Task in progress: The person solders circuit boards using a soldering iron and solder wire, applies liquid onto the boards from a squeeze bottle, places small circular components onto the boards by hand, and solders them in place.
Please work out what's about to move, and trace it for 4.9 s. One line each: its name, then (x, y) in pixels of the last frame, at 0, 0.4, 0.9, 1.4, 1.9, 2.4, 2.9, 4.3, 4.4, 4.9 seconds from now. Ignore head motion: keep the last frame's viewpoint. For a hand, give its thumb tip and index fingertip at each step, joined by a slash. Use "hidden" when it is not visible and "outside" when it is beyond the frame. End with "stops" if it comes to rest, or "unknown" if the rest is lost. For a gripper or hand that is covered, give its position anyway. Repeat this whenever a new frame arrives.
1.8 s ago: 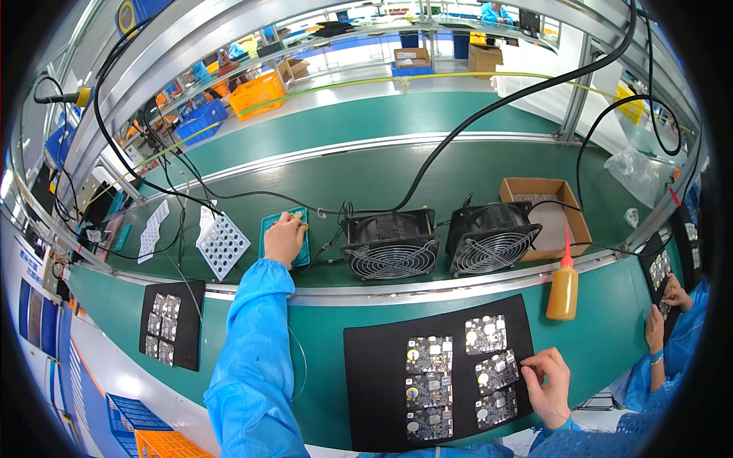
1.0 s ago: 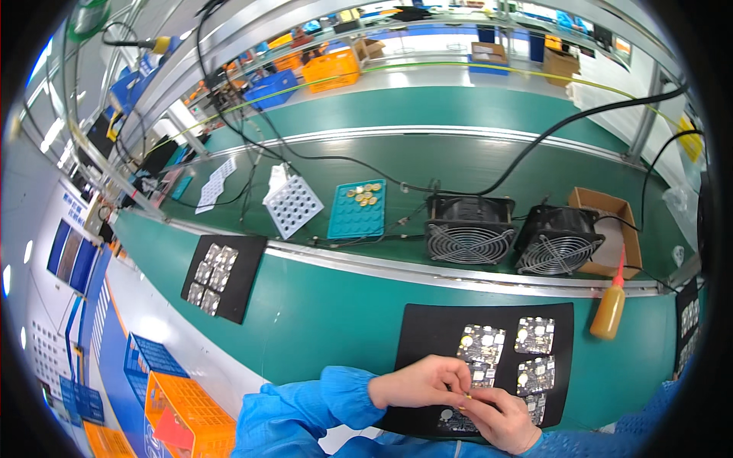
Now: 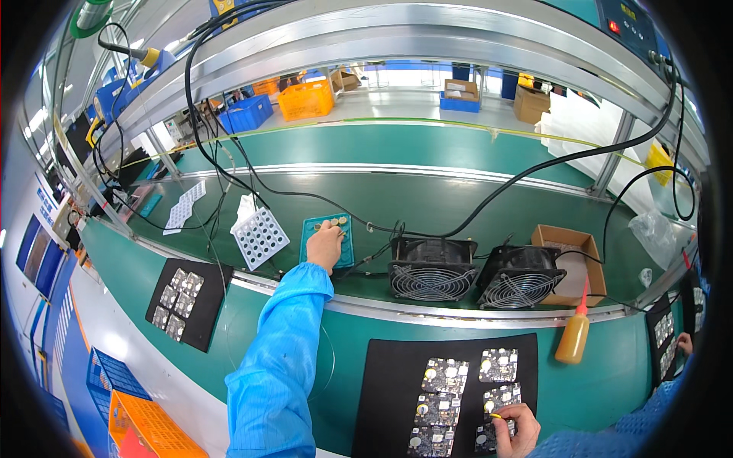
yellow-rimmed coin cell battery: (496, 416) (522, 415) (504, 432) (502, 440) (499, 438) (495, 437) (493, 434) (480, 440) (478, 440) (484, 433)
yellow-rimmed coin cell battery: hidden (335, 307) (396, 429) (402, 440) (416, 439) stops
left hand: (345, 237)/(340, 233) (328, 313)/(329, 309) (387, 430)/(388, 425) (388, 438)/(390, 436) (401, 438)/(397, 438) (401, 436)/(393, 436) (402, 437)/(394, 437) (378, 433)/(384, 432) (381, 435)/(386, 434) (371, 416)/(379, 415)
right hand: (496, 421)/(499, 416) (520, 421)/(526, 408) (503, 435)/(506, 431) (502, 441)/(505, 436) (498, 441)/(501, 436) (495, 439)/(497, 434) (493, 437)/(495, 433) (481, 444)/(484, 435) (480, 445)/(482, 436) (515, 432)/(520, 418)

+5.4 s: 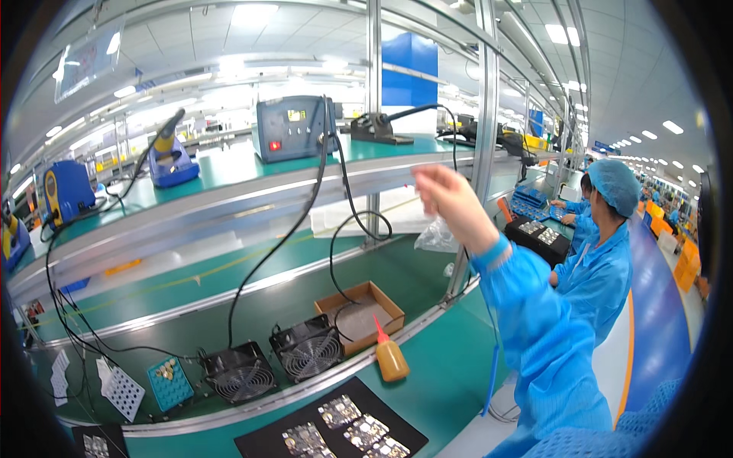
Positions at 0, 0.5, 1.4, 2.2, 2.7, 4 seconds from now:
soldering iron with dark blue handle: (386, 119) (409, 115) hidden outside outside outside
left hand: outside (241, 430)/(239, 427) outside outside outside outside
right hand: (419, 180)/(411, 173) (403, 102)/(406, 113) unknown

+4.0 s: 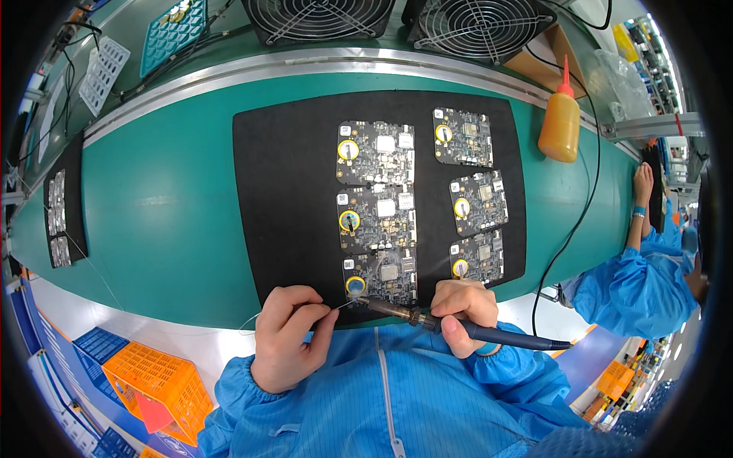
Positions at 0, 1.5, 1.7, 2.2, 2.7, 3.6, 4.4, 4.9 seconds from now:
soldering iron with dark blue handle: (447, 325) (433, 336) (433, 337) (461, 331) (457, 269) (444, 280) (456, 282) (438, 286)
thin silver solder wire: (337, 308) (334, 304) (341, 302) (266, 287) (313, 250) (336, 251) (306, 252) (317, 251)
left hand: (328, 313)/(325, 313) (325, 310)/(321, 305) (335, 309)/(327, 305) (276, 288)/(266, 287) (297, 254)/(291, 252) (327, 256)/(323, 251) (292, 256)/(290, 248) (305, 256)/(299, 255)
right hand: (438, 320)/(441, 314) (424, 331)/(427, 322) (425, 332)/(427, 323) (462, 332)/(461, 315) (450, 258)/(452, 252) (437, 271)/(442, 267) (452, 274)/(453, 266) (423, 278)/(429, 270)

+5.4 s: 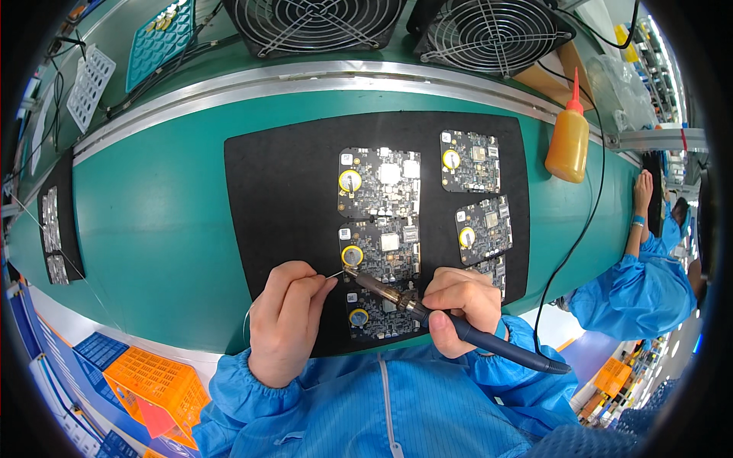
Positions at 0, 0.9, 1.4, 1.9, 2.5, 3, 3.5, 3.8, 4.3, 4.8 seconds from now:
soldering iron with dark blue handle: (453, 319) (474, 316) (441, 324) (439, 324) (519, 285) (464, 236) (452, 238) (454, 238) (481, 242) (447, 255)
thin silver solder wire: (332, 276) (258, 249) (309, 279) (320, 275) (220, 188) (312, 212) (319, 211) (314, 210) (305, 208) (313, 210)
left hand: (326, 282)/(317, 281) (231, 256)/(235, 243) (291, 285)/(287, 279) (309, 280)/(304, 274) (219, 202)/(201, 191) (301, 219)/(291, 212) (309, 219)/(298, 212) unknown

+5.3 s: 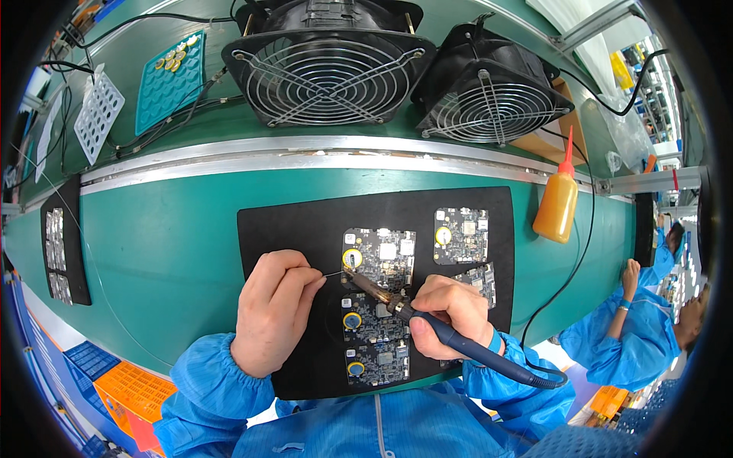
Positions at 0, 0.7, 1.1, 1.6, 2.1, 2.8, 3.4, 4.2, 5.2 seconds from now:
soldering iron with dark blue handle: (428, 324) (468, 340) (542, 283) (518, 286) (513, 287) (517, 292) (503, 300) (501, 299) (517, 340)
thin silver solder wire: (328, 275) (290, 270) (392, 256) (411, 257) (411, 257) (411, 256) (410, 257) (425, 250) (419, 325)
left hand: (316, 281)/(312, 276) (292, 279)/(289, 270) (375, 265)/(375, 259) (394, 264)/(395, 260) unknown
right hand: (404, 321)/(419, 305) (450, 345)/(466, 323) (543, 277)/(540, 274) (502, 273)/(507, 271) (496, 276)/(503, 274) (504, 283)/(510, 278) (485, 288)/(497, 285) (483, 288)/(495, 284) (512, 334)/(511, 334)

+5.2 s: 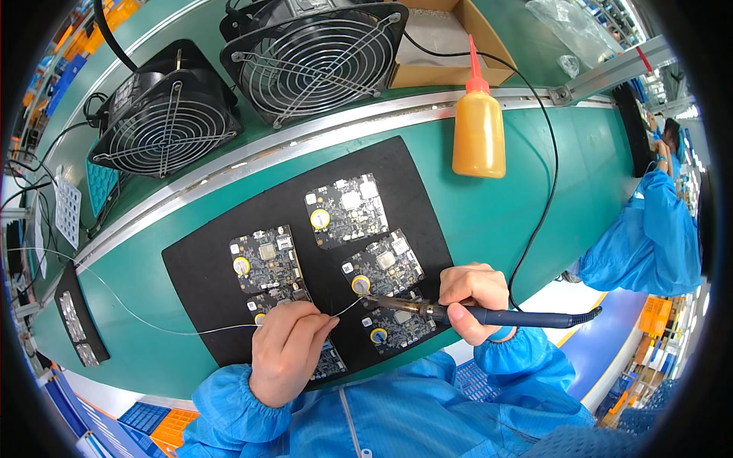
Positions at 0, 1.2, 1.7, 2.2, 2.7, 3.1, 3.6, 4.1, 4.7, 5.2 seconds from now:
soldering iron with dark blue handle: (460, 314) (463, 314) (469, 315) (455, 322) (454, 323) (471, 329) (472, 359) (472, 361) (472, 363) (458, 367)
thin silver solder wire: (339, 314) (333, 313) (340, 314) (342, 308) (352, 299) (327, 329) (358, 356) (366, 351) (348, 361) (357, 357)
left hand: (329, 323)/(321, 321) (340, 321)/(364, 284) (338, 323)/(341, 298) (330, 318)/(329, 309) (340, 312)/(343, 297) (324, 336)/(318, 331) (348, 363)/(344, 361) (358, 359)/(355, 357) (347, 364)/(343, 357) (344, 364)/(345, 359)
right hand: (447, 308)/(453, 307) (446, 305)/(455, 306) (463, 307)/(467, 305) (436, 316)/(441, 311) (434, 315)/(439, 313) (463, 325)/(467, 321) (459, 355)/(463, 351) unknown

